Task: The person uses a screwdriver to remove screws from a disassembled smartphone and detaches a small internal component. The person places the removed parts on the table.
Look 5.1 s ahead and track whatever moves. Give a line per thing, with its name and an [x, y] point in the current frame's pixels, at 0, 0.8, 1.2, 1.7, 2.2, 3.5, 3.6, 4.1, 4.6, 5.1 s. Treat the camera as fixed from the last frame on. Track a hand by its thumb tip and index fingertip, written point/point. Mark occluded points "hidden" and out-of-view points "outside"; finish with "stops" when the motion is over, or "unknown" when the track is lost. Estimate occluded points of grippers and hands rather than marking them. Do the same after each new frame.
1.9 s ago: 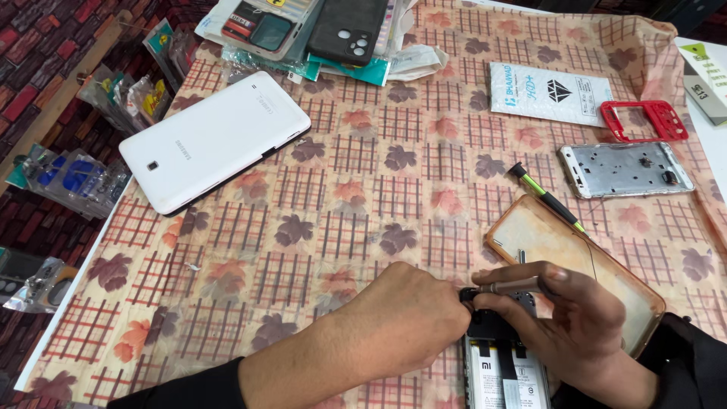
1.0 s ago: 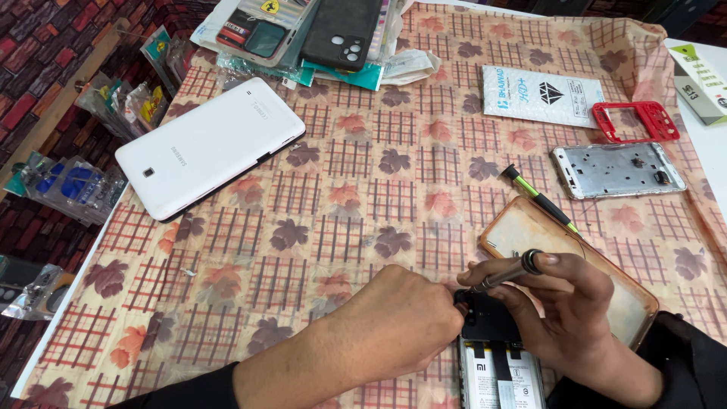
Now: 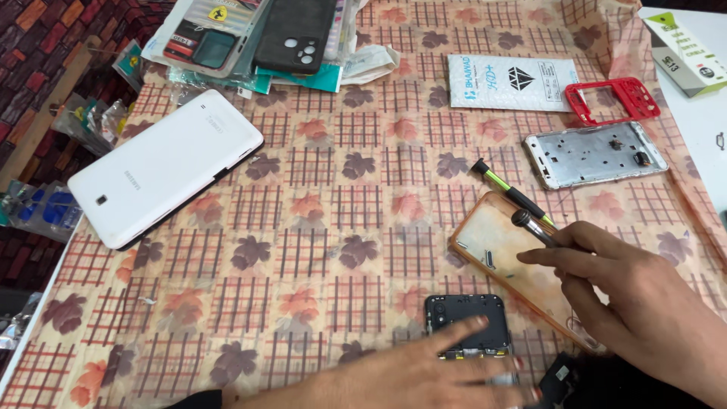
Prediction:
silver precision screwdriver: [543, 234] [519, 319] [525, 329] [497, 341] [489, 344] [495, 374] [495, 374] [482, 372] [483, 374] [503, 371]
opened Mi smartphone: [473, 364] [441, 336] [445, 339] [449, 343] [455, 345] [453, 339] [454, 339] [454, 342] [451, 342] [446, 339]
black speaker cover piece: [557, 379] [548, 386] [543, 397] [523, 403] outside stops
left hand: outside outside/[487, 360] outside/[491, 371] [451, 399]/[467, 363] [467, 408]/[457, 384] outside outside outside outside outside
right hand: [575, 283]/[535, 255] [561, 402]/[532, 357] [567, 390]/[567, 378] outside/[518, 404] outside outside/[491, 407] outside/[491, 408] outside outside outside/[514, 404]

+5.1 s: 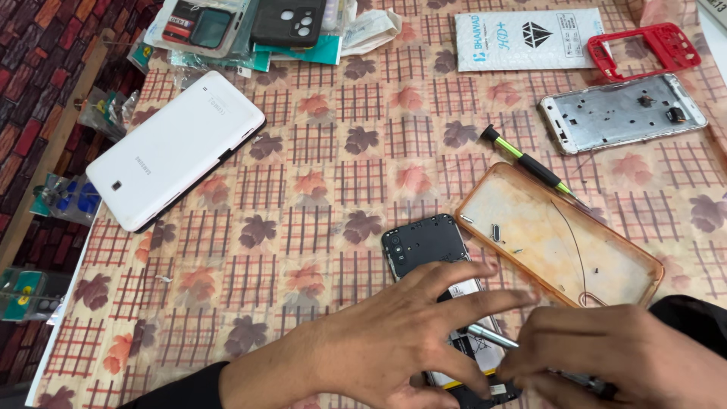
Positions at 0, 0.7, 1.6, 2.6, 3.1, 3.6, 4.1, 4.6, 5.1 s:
silver precision screwdriver: [505, 343] [582, 211] [604, 255] [632, 259] [560, 314] [558, 325] stops
black speaker cover piece: [485, 394] [500, 382] stops
left hand: outside/[474, 396] [467, 404]/[486, 387] [463, 400]/[474, 397] [469, 397]/[472, 396] [458, 388]/[478, 390] [462, 396]/[492, 397] stops
right hand: [535, 391]/[516, 376] [570, 225]/[557, 211] [615, 271]/[648, 212] [621, 264]/[615, 259] [564, 327]/[606, 269] [567, 336]/[605, 286] [567, 327]/[610, 272] [561, 331]/[611, 282] [560, 332]/[611, 277]

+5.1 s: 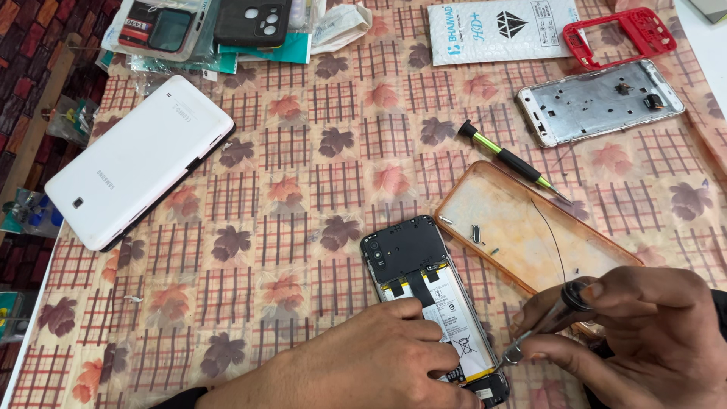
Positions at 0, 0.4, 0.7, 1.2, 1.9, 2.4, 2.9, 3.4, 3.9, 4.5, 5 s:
silver precision screwdriver: [542, 326] [533, 328] [528, 331] [556, 341] [557, 350] [549, 351] [541, 405] [504, 402] [505, 404] [506, 404] [549, 394]
left hand: [446, 408]/outside outside/[452, 402] [456, 399]/[449, 383] [459, 390]/[451, 378] [473, 398]/[464, 376] [468, 393]/[457, 377] [466, 399]/[460, 376] [463, 399]/[463, 379] [462, 403]/[473, 391] [461, 400]/[468, 383] [467, 390]/[464, 377]
right hand: [543, 338]/[592, 280] [541, 347]/[587, 288] [534, 353]/[585, 295] [554, 351]/[626, 294] [611, 319]/[546, 338] [564, 369]/[556, 340] [557, 404]/[538, 385] outside/[544, 392] [555, 407]/[545, 390] outside/[552, 398] [540, 397]/[538, 377]

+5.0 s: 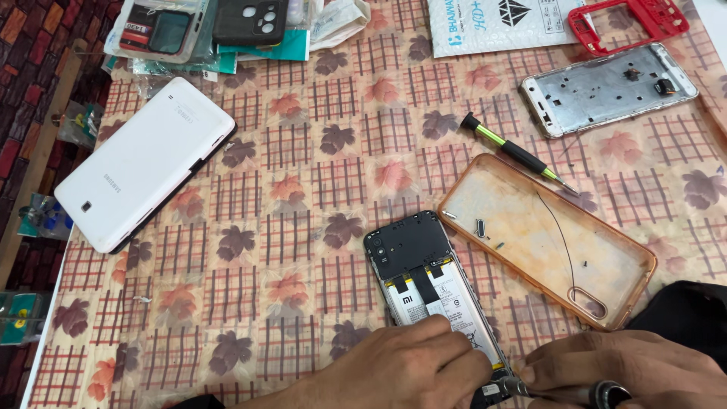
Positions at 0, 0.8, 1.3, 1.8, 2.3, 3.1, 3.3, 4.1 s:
silver precision screwdriver: [557, 392] [554, 392] [553, 386] [553, 394] [572, 395] [567, 395] [566, 402] [549, 404]
left hand: [472, 389]/[469, 375] [453, 392]/[458, 375] [455, 395]/[460, 372] [448, 394]/[462, 369] [470, 392]/[462, 386] [474, 392]/[474, 376] [472, 399]/[468, 378] [469, 403]/[474, 372]
right hand: [548, 396]/[545, 375] [576, 384]/[543, 372] [567, 382]/[542, 385] [599, 384]/[545, 378] [598, 393]/[537, 382] [630, 384]/[559, 377] [574, 405]/[545, 369] [560, 397]/[552, 377]

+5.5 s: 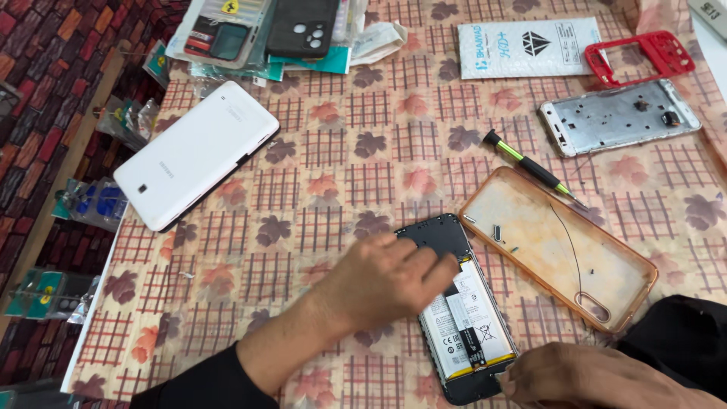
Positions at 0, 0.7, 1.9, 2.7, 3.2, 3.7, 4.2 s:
silver precision screwdriver: hidden [528, 384] [522, 382] [530, 372] [534, 366] [589, 178] [499, 196]
left hand: [448, 262]/[439, 260] [393, 222]/[380, 225] [420, 254]/[410, 242] [427, 379]/[411, 333] [484, 403]/[464, 362] [470, 364]/[457, 366] [474, 374]/[462, 372]
right hand: [577, 408]/[547, 383] [525, 389]/[559, 370] [515, 387]/[556, 359] [508, 396]/[499, 383] [532, 357]/[550, 317] [576, 209]/[574, 171] [495, 251]/[493, 234]

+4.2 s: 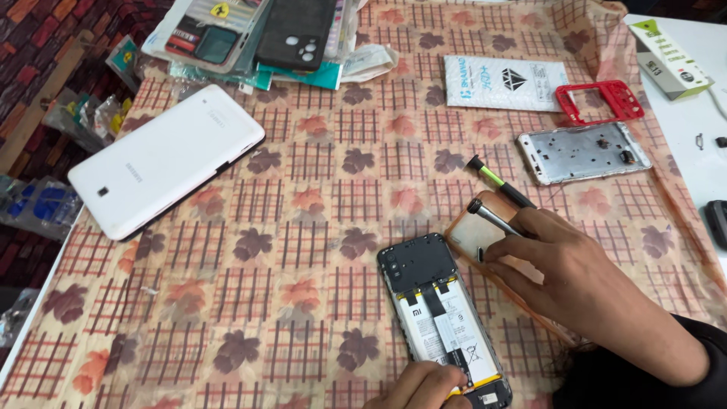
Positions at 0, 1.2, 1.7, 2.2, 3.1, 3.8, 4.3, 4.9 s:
silver precision screwdriver: [498, 222] [460, 364] [457, 372] [472, 347] [515, 378] outside [570, 310] [569, 233]
left hand: [462, 401]/[450, 399] outside outside outside outside outside outside outside
right hand: [492, 276]/[491, 259] outside/[474, 391] outside/[477, 385] [510, 403]/[470, 375] [512, 401]/[550, 370] outside [558, 327]/[587, 284] [570, 287]/[564, 265]

